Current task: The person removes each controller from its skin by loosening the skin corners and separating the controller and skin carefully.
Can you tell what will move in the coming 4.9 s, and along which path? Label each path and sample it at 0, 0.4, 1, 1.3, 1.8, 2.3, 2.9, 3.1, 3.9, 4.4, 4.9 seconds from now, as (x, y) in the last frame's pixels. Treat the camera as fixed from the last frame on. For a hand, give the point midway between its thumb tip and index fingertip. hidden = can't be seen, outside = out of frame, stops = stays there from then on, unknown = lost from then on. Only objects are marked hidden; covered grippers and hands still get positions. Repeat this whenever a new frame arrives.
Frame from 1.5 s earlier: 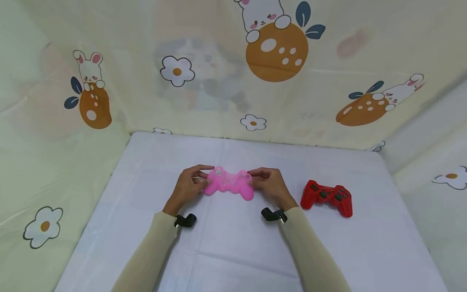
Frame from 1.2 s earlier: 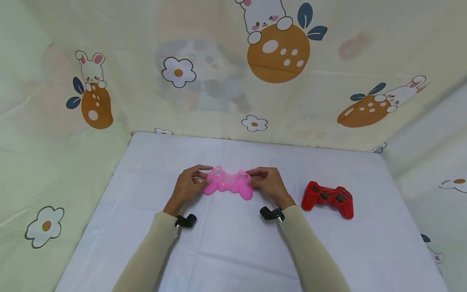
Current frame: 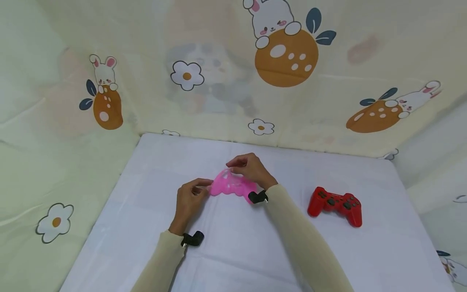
left hand: (220, 183) (219, 185) (219, 186) (218, 188) (218, 187) (230, 178) (238, 179) (236, 179) (250, 187) (261, 202) (257, 202)
right hand: (237, 167) (234, 170) (230, 168) (230, 167) (232, 166) (246, 174) (245, 183) (247, 182) (257, 170) stops

